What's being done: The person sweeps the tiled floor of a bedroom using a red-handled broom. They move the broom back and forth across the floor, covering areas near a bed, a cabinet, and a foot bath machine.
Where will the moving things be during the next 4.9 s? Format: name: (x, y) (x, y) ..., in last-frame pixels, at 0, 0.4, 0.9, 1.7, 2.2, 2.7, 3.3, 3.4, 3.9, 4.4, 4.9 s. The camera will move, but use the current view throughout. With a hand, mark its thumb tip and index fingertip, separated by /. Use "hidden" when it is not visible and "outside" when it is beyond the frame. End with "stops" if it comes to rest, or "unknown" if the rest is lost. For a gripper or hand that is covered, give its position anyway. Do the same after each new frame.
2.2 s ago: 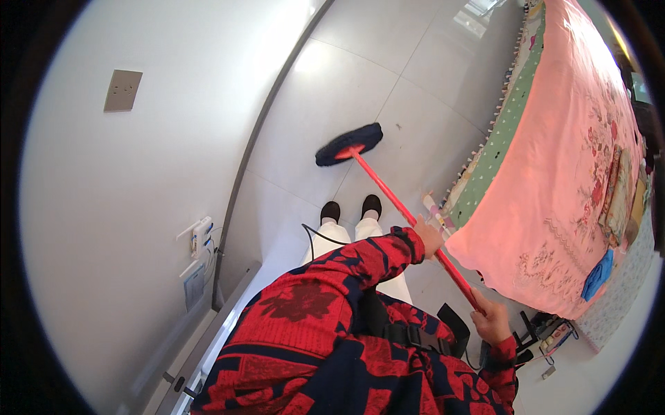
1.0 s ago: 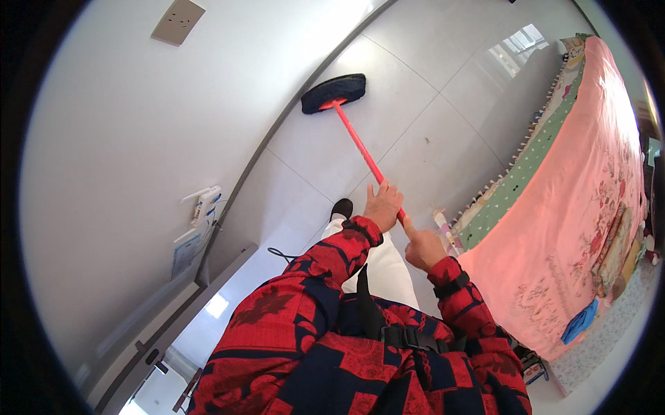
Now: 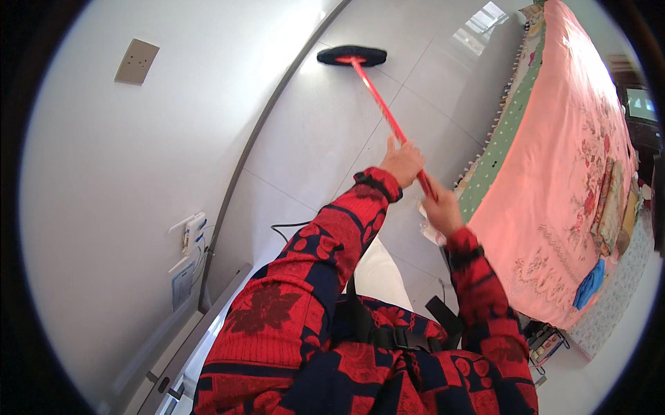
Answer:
red-handled broom with black head: (381, 105) (376, 118) (364, 229) (413, 94) (402, 133) (398, 113) (409, 157) (406, 180) (371, 262) (390, 262) (382, 165)
left hand: (412, 171)/(414, 163) (396, 193)/(408, 177) (378, 275)/(385, 265) (351, 211)/(347, 206) (306, 235)/(301, 232) (307, 244)/(302, 241) (311, 238)/(306, 234) (311, 236)/(307, 231) (301, 240)/(297, 235) (306, 257)/(302, 252) (291, 265)/(286, 263)
right hand: (426, 199)/(425, 177) (414, 206)/(411, 181) (424, 340)/(424, 328) (436, 147)/(435, 142) (423, 219)/(428, 199) (415, 183)/(419, 167) (430, 250)/(434, 227) (424, 278)/(430, 254) (378, 366)/(389, 347) (404, 359)/(412, 344) (394, 225)/(397, 217)

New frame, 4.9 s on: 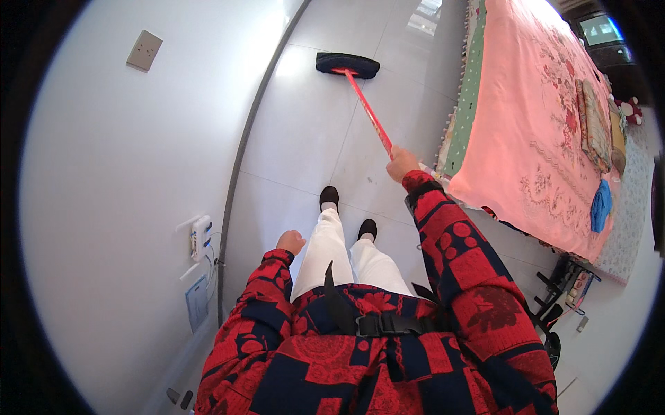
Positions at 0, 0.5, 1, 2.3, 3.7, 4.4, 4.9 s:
red-handled broom with black head: (369, 111) (392, 206) (417, 218) (405, 257) (442, 284) (444, 322) (446, 345)
left hand: (305, 241)/(299, 241) (323, 237)/(318, 233) (329, 237)/(323, 233) (347, 233)/(342, 227) (406, 308)/(421, 305) (406, 330)/(410, 328) (410, 357)/(414, 356)
right hand: (395, 163)/(396, 156) (431, 289)/(432, 275) (447, 318)/(447, 305) (406, 347)/(413, 329) (405, 358)/(405, 345) (422, 379)/(420, 381) (419, 402)/(415, 392)

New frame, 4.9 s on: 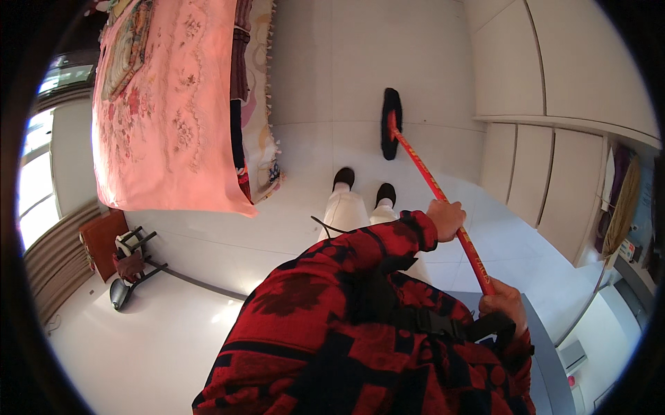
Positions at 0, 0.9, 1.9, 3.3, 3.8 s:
red-handled broom with black head: (429, 178) (353, 126) (307, 99) (324, 11) (325, 8)
left hand: (452, 230)/(453, 221) (382, 165)/(380, 158) (343, 132)/(341, 128) (366, 47)/(365, 43) (359, 46)/(359, 42)
right hand: (487, 296)/(478, 281) (414, 182)/(409, 184) (378, 128)/(372, 133) (418, 9)/(408, 9) outside

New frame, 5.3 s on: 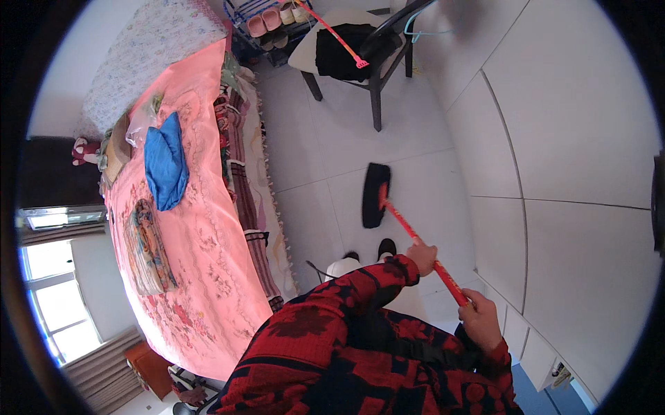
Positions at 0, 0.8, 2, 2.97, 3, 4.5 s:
red-handled broom with black head: (412, 233) (310, 192) (424, 238) (274, 104) (273, 103) (349, 212)
left hand: (431, 263)/(426, 255) (352, 219)/(348, 215) (427, 282)/(431, 275) (291, 138)/(293, 132) (289, 136)/(291, 131) (352, 265)/(355, 259)
right hand: (462, 310)/(461, 295) (382, 233)/(379, 222) (437, 334)/(443, 321) (296, 151)/(297, 145) (293, 147)/(293, 141) (350, 327)/(360, 317)

